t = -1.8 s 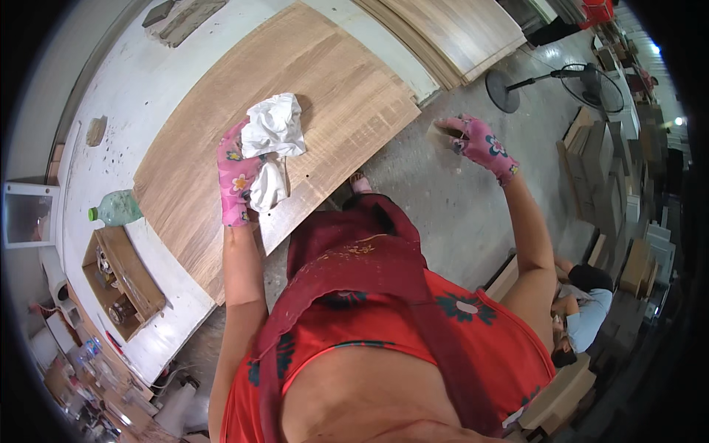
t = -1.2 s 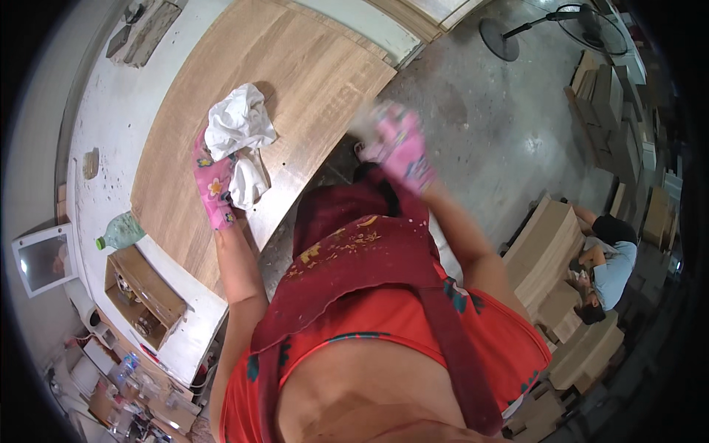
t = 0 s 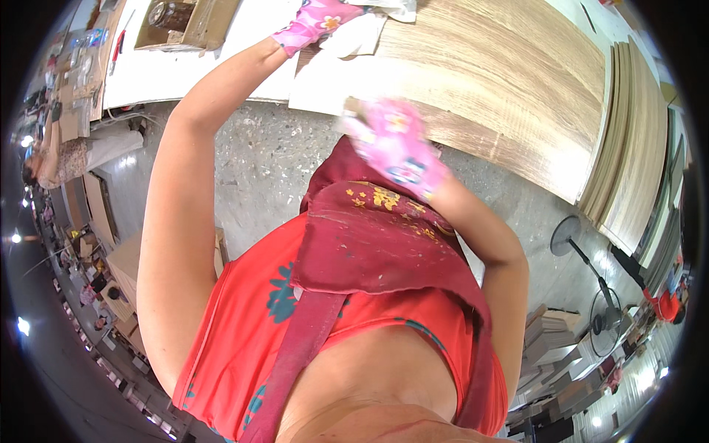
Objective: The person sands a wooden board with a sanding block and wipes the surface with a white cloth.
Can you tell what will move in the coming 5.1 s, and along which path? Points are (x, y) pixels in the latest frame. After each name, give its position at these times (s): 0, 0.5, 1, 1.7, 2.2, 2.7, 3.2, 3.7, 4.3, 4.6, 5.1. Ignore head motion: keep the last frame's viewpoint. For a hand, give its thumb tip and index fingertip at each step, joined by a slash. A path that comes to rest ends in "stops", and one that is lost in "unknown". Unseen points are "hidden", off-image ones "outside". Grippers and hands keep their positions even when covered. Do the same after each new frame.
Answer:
white cloth: (368, 22) (353, 9) (356, 6) (541, 200) (575, 219) (512, 136) (429, 52) (463, 63) outside (525, 10) (599, 68)
sanding block: (352, 115) (391, 127) (585, 230) (576, 202) (608, 229) (632, 198) (618, 125) (561, 4) outside (601, 67) (613, 191)
wood-grain board: (465, 78) (451, 85) (450, 80) (478, 67) (490, 84) (544, 84) (534, 86) (530, 93) (527, 101) (537, 106) (551, 114)
left hand: (364, 10)/outside (340, 6)/outside (330, 20)/outside (524, 192)/(569, 185) (566, 208)/(582, 203) (500, 142)/(525, 105) (418, 72)/(407, 59) (462, 92)/(438, 35) outside outside (596, 70)/(611, 59)
right hand: (353, 132)/(347, 113) (387, 139)/(388, 127) (582, 235)/(593, 227) (570, 204)/(571, 198) (597, 231)/(608, 237) (632, 198)/(637, 194) (627, 122)/(627, 110) (567, 9)/(575, 3) (567, 7)/(575, 1) (601, 64)/(602, 54) (613, 207)/(618, 178)

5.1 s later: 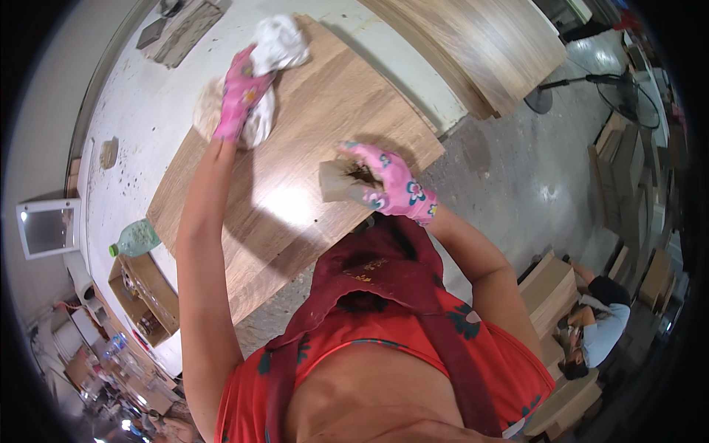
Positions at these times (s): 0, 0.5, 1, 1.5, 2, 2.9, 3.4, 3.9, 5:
white cloth: (268, 69) (428, 142) (246, 186) (195, 249) (170, 253) (441, 35) (469, 41) (317, 115) (340, 163)
sanding block: (341, 181) (347, 213) (395, 145) (409, 118) (471, 173) (569, 155) (543, 96) (553, 83) (170, 226)
wood-grain board: (294, 166) (288, 158) (274, 156) (277, 174) (307, 206) (490, 25) outside outside outside
wood-grain board: hidden hidden hidden hidden (289, 145) (289, 145) (289, 145) (289, 145) (300, 158)
left hand: (270, 73)/(258, 46) (422, 144)/(446, 132) (257, 199)/(235, 178) (198, 254)/(188, 247) (180, 263)/(178, 253) (449, 49)/(440, 16) (471, 65)/(462, 25) (322, 131)/(291, 100) (315, 148)/(292, 119)
right hand: (355, 195)/(345, 146) (359, 226)/(336, 189) (411, 157)/(410, 123) (409, 126)/(427, 103) (486, 186)/(490, 166) (569, 158)/(570, 146) (546, 106)/(537, 88) (552, 96)/(556, 74) (172, 228)/(170, 218)

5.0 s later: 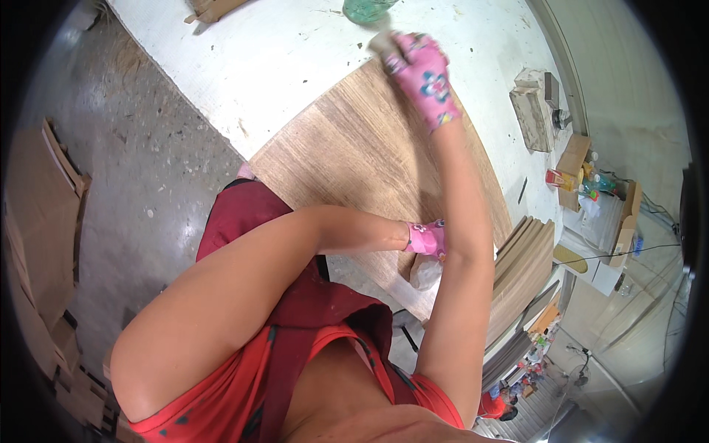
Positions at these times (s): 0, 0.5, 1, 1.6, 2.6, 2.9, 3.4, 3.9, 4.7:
white cloth: (427, 271) (415, 269) (440, 266) (435, 259) (445, 228) (445, 231) (432, 220) (390, 140) (392, 123)
sanding block: (384, 44) (435, 60) (510, 229) (487, 256) (378, 282) (412, 314) (398, 304) (374, 280) (383, 289)
wood-grain board: (388, 177) (381, 170) (401, 184) (398, 193) (398, 206) (407, 213) (397, 207) stops
left hand: (439, 251)/(463, 235) (438, 265)/(461, 257) (438, 263)/(462, 258) (426, 250)/(458, 243) (442, 225)/(466, 210) (445, 226)/(465, 214) (437, 206)/(450, 198) (401, 131)/(429, 105) (387, 106)/(413, 84)
right hand: (387, 53)/(391, 43) (437, 69)/(445, 64) (512, 229)/(512, 228) (485, 260)/(493, 256) (365, 286)/(388, 289) (399, 313)/(412, 316) (385, 309)/(406, 311) (361, 288)/(380, 281) (384, 297)/(394, 289)

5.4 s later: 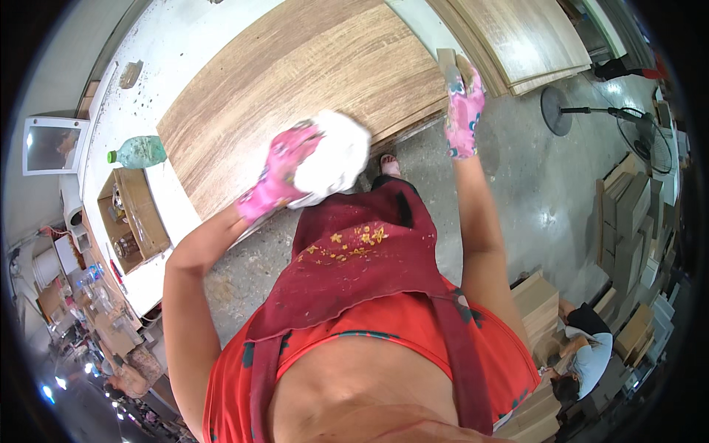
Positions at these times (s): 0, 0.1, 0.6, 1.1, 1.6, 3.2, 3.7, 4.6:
white cloth: (330, 155) (379, 127) (452, 85) (453, 65) (288, 10) (203, 189) (184, 226) (175, 243)
sanding block: (449, 64) (458, 68) (489, 115) (341, 135) (356, 108) outside outside (519, 51)
wood-grain board: (299, 100) (299, 100) (293, 93) (293, 98) (306, 107) (297, 91) (282, 114) (297, 137)
left hand: (323, 177)/(324, 140) (361, 154)/(370, 110) (443, 83)/(455, 62) (438, 52)/(435, 27) (286, 26)/(263, 14) (197, 192)/(202, 181) (182, 235)/(183, 215) (188, 247)/(188, 239)
right hand: (452, 72)/(462, 59) (458, 74)/(468, 63) (496, 116)/(500, 112) (351, 134)/(341, 116) (360, 105)/(352, 93) outside outside (525, 59)/(526, 46)

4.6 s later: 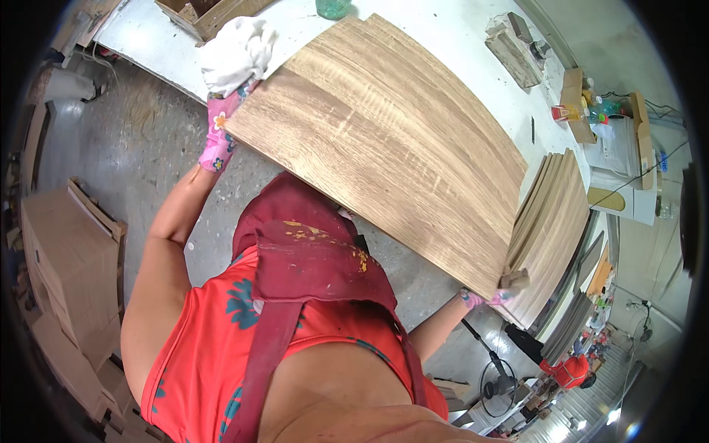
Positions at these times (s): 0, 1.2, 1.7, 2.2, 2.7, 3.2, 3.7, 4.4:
white cloth: (237, 55) (374, 156) (377, 137) (371, 130) (413, 165) (387, 164) (406, 168) (410, 164)
sanding block: (515, 279) (286, 81) (343, 19) (349, 12) (475, 105) (384, 52) (511, 167) (454, 245)
wood-grain board: (393, 155) (370, 141) (367, 141) (369, 122) (398, 140) (381, 138) (394, 150) (390, 163)
left hand: (241, 76)/(243, 69) (424, 182)/(443, 151) (433, 173)/(448, 148) (371, 179)/(388, 163) (419, 179)/(445, 153) (399, 182)/(423, 164) (401, 177)/(437, 168) (401, 164)/(435, 158)
right hand: (514, 286)/(519, 281) (297, 85)/(285, 73) (340, 31)/(345, 20) (349, 19)/(351, 12) (472, 111)/(477, 101) (394, 72)/(398, 71) (511, 170)/(518, 168) (450, 252)/(461, 244)

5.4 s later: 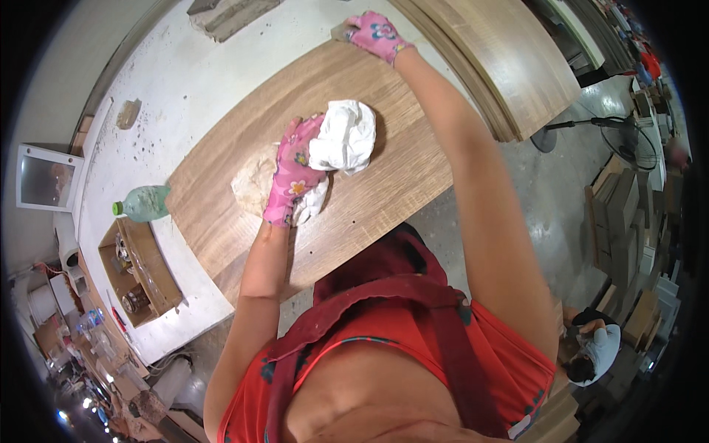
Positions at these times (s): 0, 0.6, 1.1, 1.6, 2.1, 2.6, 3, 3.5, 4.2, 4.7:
white cloth: (327, 150) (316, 142) (309, 134) (314, 141) (306, 172) (261, 201) (257, 202) (239, 223) stops
sanding block: (342, 32) (467, 168) (360, 247) (450, 176) (294, 290) (241, 322) (352, 255) (255, 302) (265, 315) (263, 321)
wood-grain board: (310, 166) (321, 174) (321, 167) (322, 184) (314, 201) (316, 200) (309, 201) (293, 211) (286, 216) (285, 217)
left hand: (335, 157)/(328, 117) (322, 150)/(318, 119) (309, 142)/(300, 113) (323, 148)/(313, 117) (266, 203)/(259, 185) (260, 213)/(253, 194) (253, 221)/(244, 201) (245, 235)/(232, 215) (233, 241)/(217, 221) (230, 237)/(211, 216)
right hand: (349, 33)/(350, 24) (471, 181)/(474, 158) (375, 255)/(375, 245) (457, 196)/(454, 174) (314, 292)/(301, 288) (254, 324)/(248, 318) (362, 263)/(345, 253) (280, 306)/(259, 302) (279, 314)/(258, 314) (279, 321)/(259, 318)

